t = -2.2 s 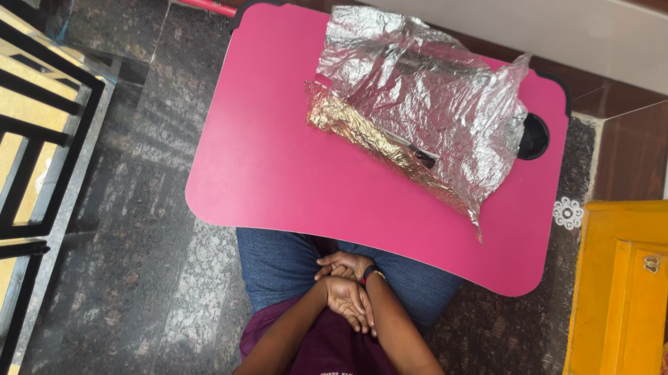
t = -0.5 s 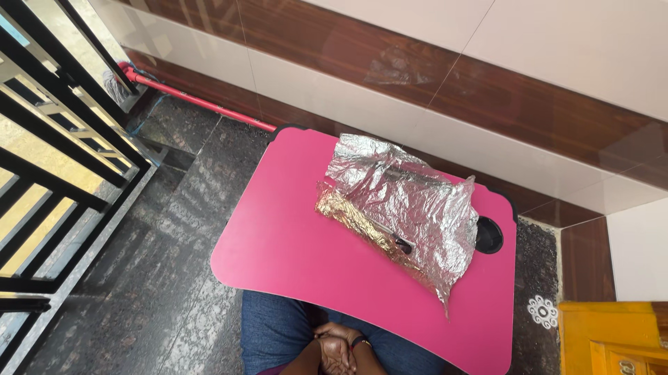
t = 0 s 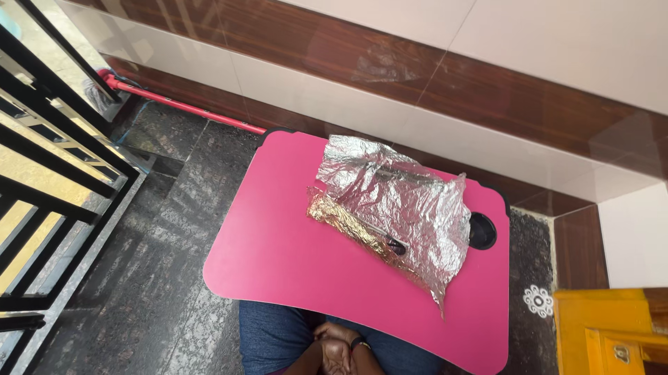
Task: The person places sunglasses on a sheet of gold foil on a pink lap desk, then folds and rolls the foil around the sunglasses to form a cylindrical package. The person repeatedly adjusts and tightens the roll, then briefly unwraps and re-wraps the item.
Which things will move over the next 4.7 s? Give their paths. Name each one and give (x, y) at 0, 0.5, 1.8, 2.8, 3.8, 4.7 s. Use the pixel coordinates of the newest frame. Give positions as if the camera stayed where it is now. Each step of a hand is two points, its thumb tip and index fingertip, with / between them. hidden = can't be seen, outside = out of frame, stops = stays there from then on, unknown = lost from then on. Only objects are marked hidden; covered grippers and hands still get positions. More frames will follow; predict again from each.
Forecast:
gold and silver foil sheet: (392, 213) (392, 213) (400, 202) (388, 219) (381, 229) (386, 226)
right hand: (302, 330)/(306, 341) (351, 369)/(342, 358) (436, 290)/(442, 267) (448, 299)/(445, 279) (451, 292)/(451, 286) (442, 288)/(440, 281)

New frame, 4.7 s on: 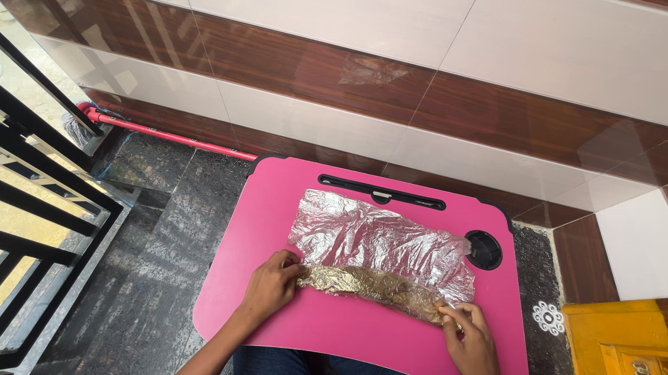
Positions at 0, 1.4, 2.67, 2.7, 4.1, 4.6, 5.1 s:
gold and silver foil sheet: (382, 256) (374, 268) (369, 276) (368, 276) (367, 283) stops
left hand: (296, 275)/(305, 270) (299, 277)/(295, 253) (300, 280)/(300, 275) (300, 281)/(299, 276) (291, 287)/(299, 263) (288, 273)/(302, 261) (293, 285)/(299, 273)
right hand: (445, 318)/(442, 310) (457, 323)/(459, 308) (447, 332)/(443, 317) (446, 333)/(443, 317) (458, 334)/(452, 318) (458, 326)/(459, 309) (456, 322)/(448, 310)

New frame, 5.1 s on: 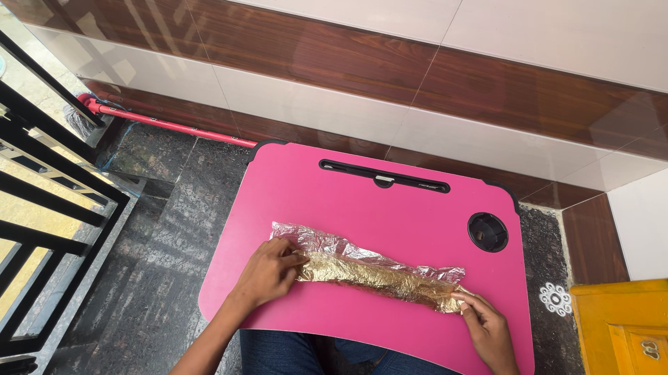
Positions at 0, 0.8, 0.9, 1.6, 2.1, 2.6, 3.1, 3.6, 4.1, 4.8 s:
gold and silver foil sheet: (368, 271) (367, 271) (367, 272) (369, 270) (371, 268) (367, 264) (369, 272) (373, 277) (373, 274) (354, 270)
left hand: (295, 272)/(302, 259) (292, 276)/(303, 264) (294, 276)/(303, 265) (301, 250)/(300, 238) (299, 256)/(304, 244) (303, 265)/(307, 247) (302, 264)/(302, 250) (307, 256)/(308, 243) (305, 275)/(321, 261) (407, 268)/(405, 239)
right hand: (461, 306)/(453, 294) (458, 308)/(453, 297) (458, 310)/(453, 300) (462, 296)/(459, 292) (457, 297)/(452, 286) (445, 310)/(448, 287) (455, 301)/(453, 293) (460, 296)/(452, 293) (456, 293)/(457, 283) (448, 285)/(450, 276)

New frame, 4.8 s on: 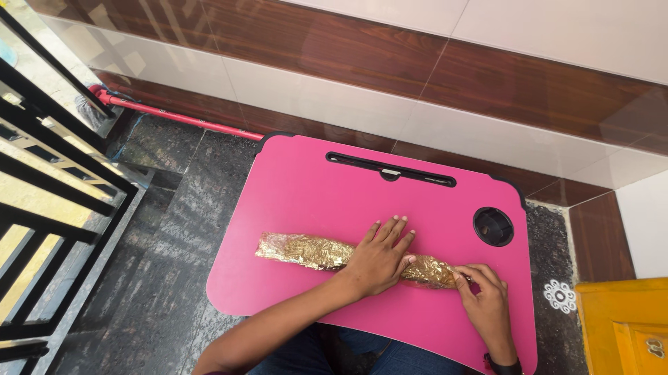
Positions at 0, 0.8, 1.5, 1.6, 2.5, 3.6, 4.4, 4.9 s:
left hand: (413, 258)/(412, 230) (405, 268)/(402, 236) (358, 253)/(351, 226) (354, 256)/(345, 223) (337, 261)/(331, 220) (318, 264)/(317, 247) (339, 277)/(334, 224) (419, 257)/(412, 225)
right hand: (455, 276)/(456, 267) (400, 263)/(408, 235) (385, 270)/(404, 237) (383, 271)/(404, 237) (396, 275)/(412, 236) (394, 286)/(410, 241) stops

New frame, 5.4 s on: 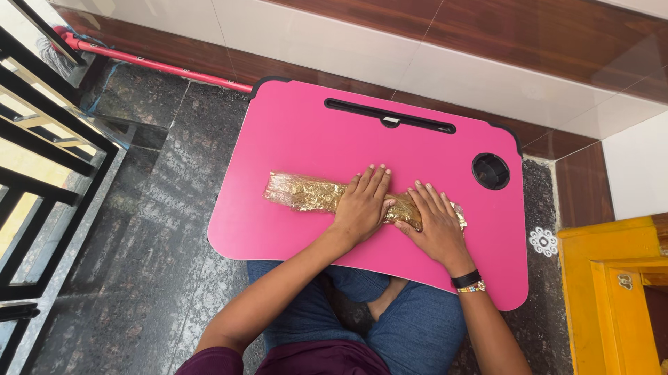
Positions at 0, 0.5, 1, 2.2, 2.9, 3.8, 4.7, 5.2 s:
gold and silver foil sheet: (365, 203) (366, 205) (371, 205) (377, 200) (377, 198) (390, 160) (391, 142) (391, 141)
left hand: (393, 200)/(386, 171) (364, 199)/(356, 169) (360, 199)/(346, 169) (357, 198)/(344, 169) (361, 197)/(350, 167) (370, 157)/(359, 130) (373, 136)/(361, 111) (371, 134)/(359, 111)
right hand: (394, 225)/(411, 188) (395, 224)/(411, 187) (399, 223)/(412, 186) (354, 214)/(372, 169) (361, 196)/(367, 174) (381, 152)/(385, 134) (388, 132)/(392, 120) (410, 126)/(414, 117)

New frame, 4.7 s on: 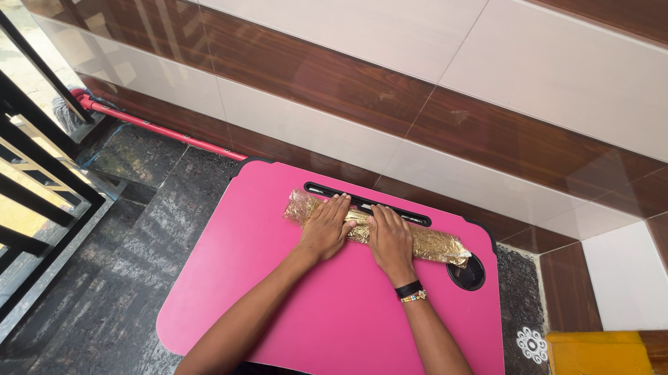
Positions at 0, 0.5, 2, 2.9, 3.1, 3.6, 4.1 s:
left hand: (356, 221)/(348, 195) (354, 219)/(346, 194) (340, 209)/(337, 186) (338, 215)/(344, 193) (339, 210)/(343, 190) (339, 207)/(349, 188) (346, 200)/(366, 198)
right hand: (371, 218)/(376, 207) (393, 215)/(398, 205) (428, 220)/(448, 210) (411, 223)/(431, 212) (411, 223)/(429, 212) (429, 219)/(423, 203) (429, 218)/(407, 199)

